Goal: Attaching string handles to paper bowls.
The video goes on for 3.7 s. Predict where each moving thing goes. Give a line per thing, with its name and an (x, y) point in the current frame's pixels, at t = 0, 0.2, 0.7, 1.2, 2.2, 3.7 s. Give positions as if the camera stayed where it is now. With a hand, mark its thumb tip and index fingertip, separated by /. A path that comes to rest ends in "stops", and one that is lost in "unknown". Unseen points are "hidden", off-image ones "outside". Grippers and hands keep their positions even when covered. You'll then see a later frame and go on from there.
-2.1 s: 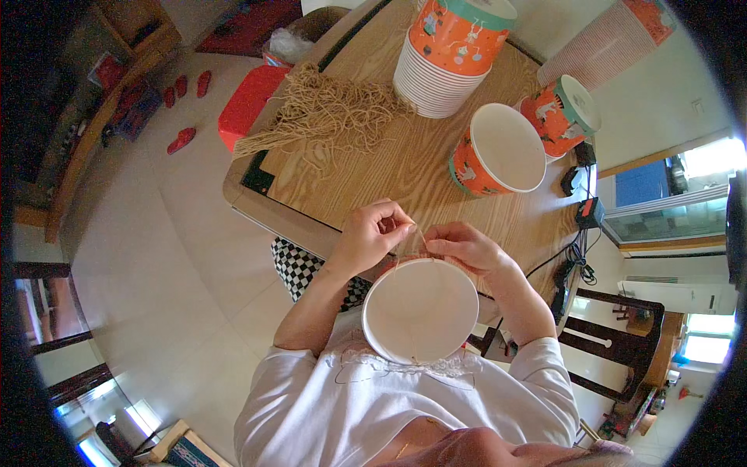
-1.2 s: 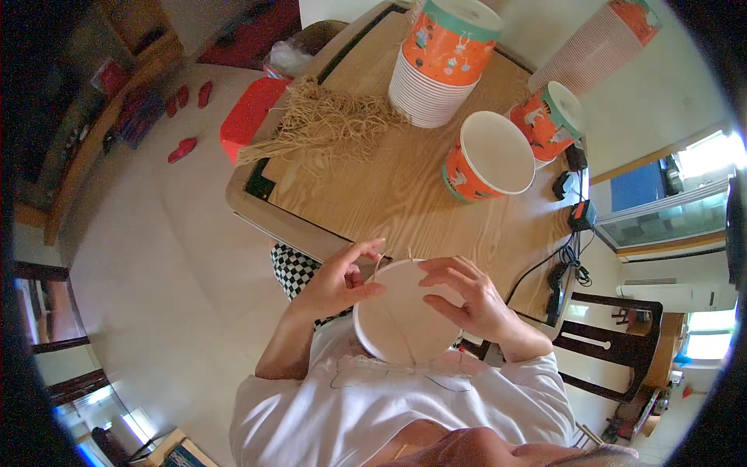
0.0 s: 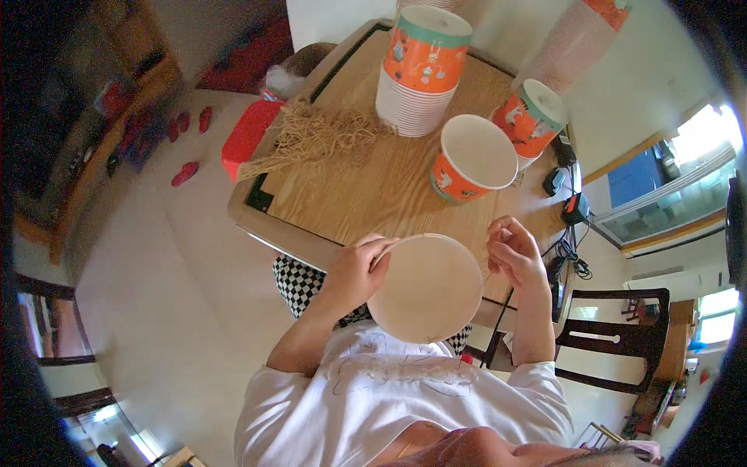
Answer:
orange paper bowl: (425, 287) (438, 276) (512, 240) (579, 138) (540, 100) (527, 115)
orange paper bowl: (473, 159) (473, 159) (473, 159) (456, 200) (451, 208) (451, 208)
tan twine string: (414, 235) (476, 253) hidden hidden hidden hidden
left hand: (393, 255)/(395, 242) (407, 279)/(427, 252) (456, 217)/(464, 186) (430, 235)/(438, 221) (371, 222)/(370, 216) (372, 222)/(371, 217)
right hand: (493, 243)/(490, 230) (480, 256)/(473, 230) (558, 247)/(565, 199) (607, 169)/(624, 142) (559, 113)/(563, 87) (545, 133)/(548, 104)

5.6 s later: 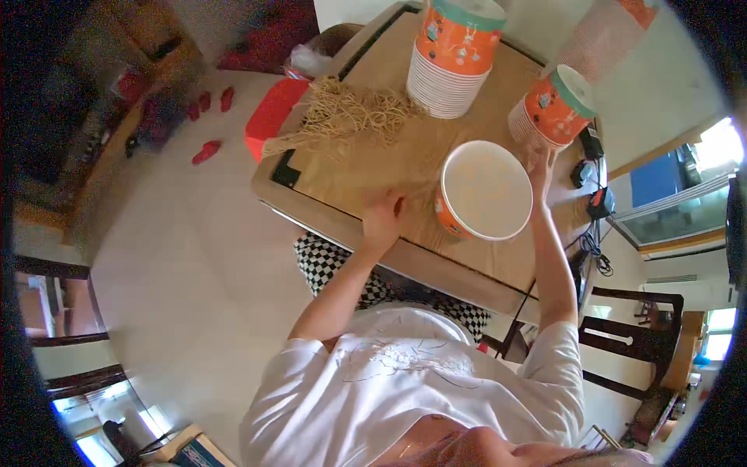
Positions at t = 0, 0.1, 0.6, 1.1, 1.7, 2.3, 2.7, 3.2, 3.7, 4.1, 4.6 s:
tan twine string: hidden hidden hidden (269, 14) (382, 239) stops
left hand: (403, 202)/(402, 199) (406, 198)/(406, 194) (405, 118)/(399, 114) outside (439, 286)/(437, 281) (446, 294)/(444, 287) (453, 288)/(456, 282) (449, 285)/(448, 280) (440, 266)/(440, 265) stops
right hand: (534, 149)/(546, 134) (516, 162)/(526, 152) (507, 171)/(515, 167) (510, 173)/(515, 167) (466, 302)/(476, 269) (446, 310)/(460, 288) (458, 295)/(469, 281) (456, 298)/(464, 288) (466, 265)/(469, 252) (456, 268)/(459, 259) (446, 273)/(453, 261)

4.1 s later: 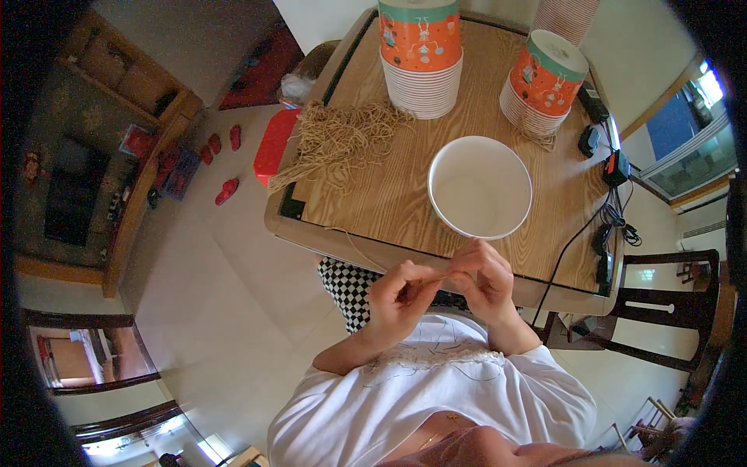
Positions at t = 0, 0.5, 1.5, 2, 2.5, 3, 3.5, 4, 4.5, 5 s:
orange paper bowl: (480, 187) (480, 187) (480, 187) (475, 189) (458, 188) (455, 206) (441, 198) stops
tan twine string: (368, 258) (368, 258) (369, 256) (365, 256) (353, 241) (341, 227) (348, 234) (357, 250) (357, 258) (359, 258)
left hand: (436, 279)/(435, 274) (435, 280)/(435, 277) (438, 278)/(434, 275) (413, 265)/(416, 268) (408, 251)/(411, 251) (403, 209)/(407, 218) (429, 204)/(435, 209) (468, 215)/(450, 226) (456, 205)/(454, 218) (454, 206)/(456, 212)
right hand: (449, 279)/(453, 268) (441, 284)/(446, 272) (445, 281)/(452, 273) (463, 246)/(455, 224) (450, 220)/(451, 203) (488, 177)/(488, 173) (477, 221)/(473, 209) (466, 225)/(461, 205) (477, 205)/(482, 197) (473, 208)/(478, 203)

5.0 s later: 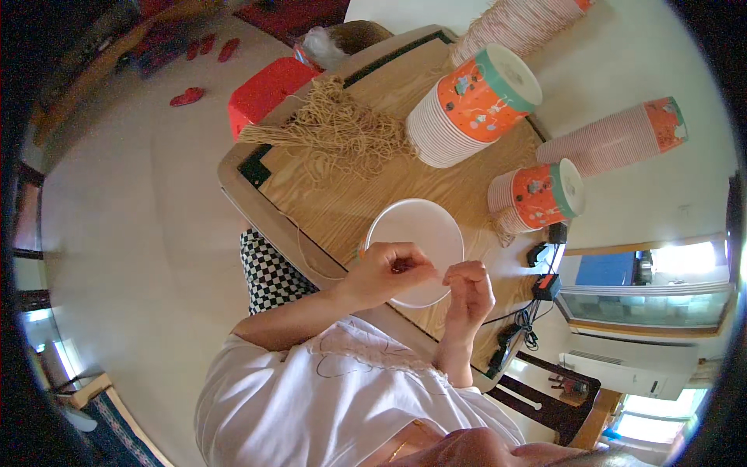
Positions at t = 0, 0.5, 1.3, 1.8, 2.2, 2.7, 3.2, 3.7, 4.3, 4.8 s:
orange paper bowl: (413, 252) (413, 252) (413, 252) (413, 252) (413, 252) (405, 248) (395, 247) (393, 246) (393, 275) (402, 318)
tan twine string: (316, 272) (317, 272) (314, 273) (315, 268) (472, 260) (452, 231) (445, 234) (445, 236) (446, 245) (359, 236)
left hand: (431, 273)/(427, 276) (428, 270)/(427, 275) (436, 287)/(436, 281) (453, 273)/(452, 270) (466, 265)/(462, 262) (444, 240)/(439, 237) (439, 234)/(434, 232) (438, 237)/(433, 235) (435, 240)/(435, 230) (432, 269)/(427, 270)
right hand: (442, 280)/(449, 279) (427, 285)/(437, 282) (449, 280)/(451, 288) (458, 275)/(465, 269) (472, 262)/(474, 264) (467, 238)/(456, 235) (447, 246)/(441, 237) (444, 245)/(441, 237) (456, 241)/(455, 241) (438, 252)/(436, 253)

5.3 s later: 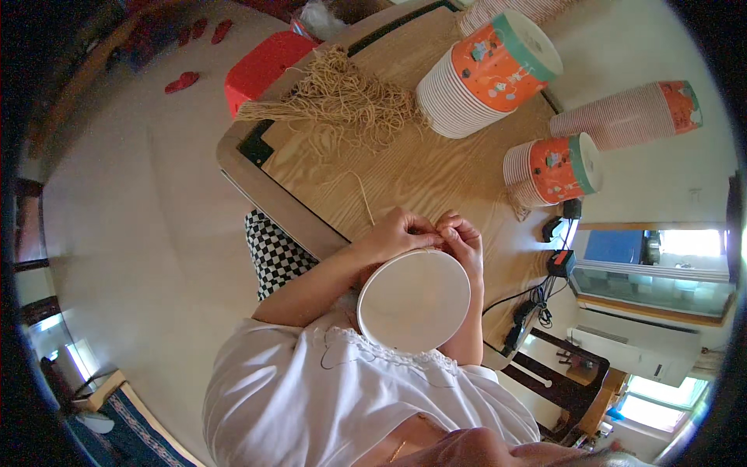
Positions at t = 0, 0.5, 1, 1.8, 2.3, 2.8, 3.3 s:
tan twine string: (370, 214) (368, 212) (364, 196) (365, 206) stops
left hand: (437, 242)/(436, 240) (435, 238)/(432, 236) (415, 240)/(413, 237) (432, 238)/(431, 237) (438, 235)/(440, 237) (437, 238)/(439, 231) (440, 234)/(432, 235)
right hand: (443, 226)/(440, 230) (444, 222)/(449, 233) (439, 230)/(437, 236) (447, 242)/(444, 242) (444, 243)/(449, 240) (450, 240)/(455, 236) (446, 246)/(451, 242)

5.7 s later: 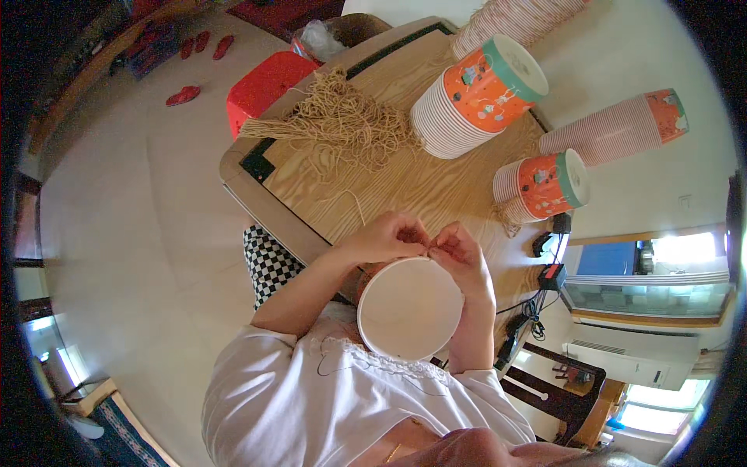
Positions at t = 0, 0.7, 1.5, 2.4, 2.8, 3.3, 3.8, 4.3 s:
left hand: (422, 253)/(425, 243) (422, 241)/(423, 234) (421, 244)/(423, 239) (423, 233)/(420, 233) (422, 237)/(421, 233) (422, 239)/(420, 234) (425, 245)/(424, 236) (424, 245)/(422, 240)
right hand: (431, 251)/(441, 244) (426, 245)/(434, 239) (429, 247)/(437, 239) (427, 239)/(427, 241) (430, 245)/(426, 246) (433, 245)/(428, 247) stops

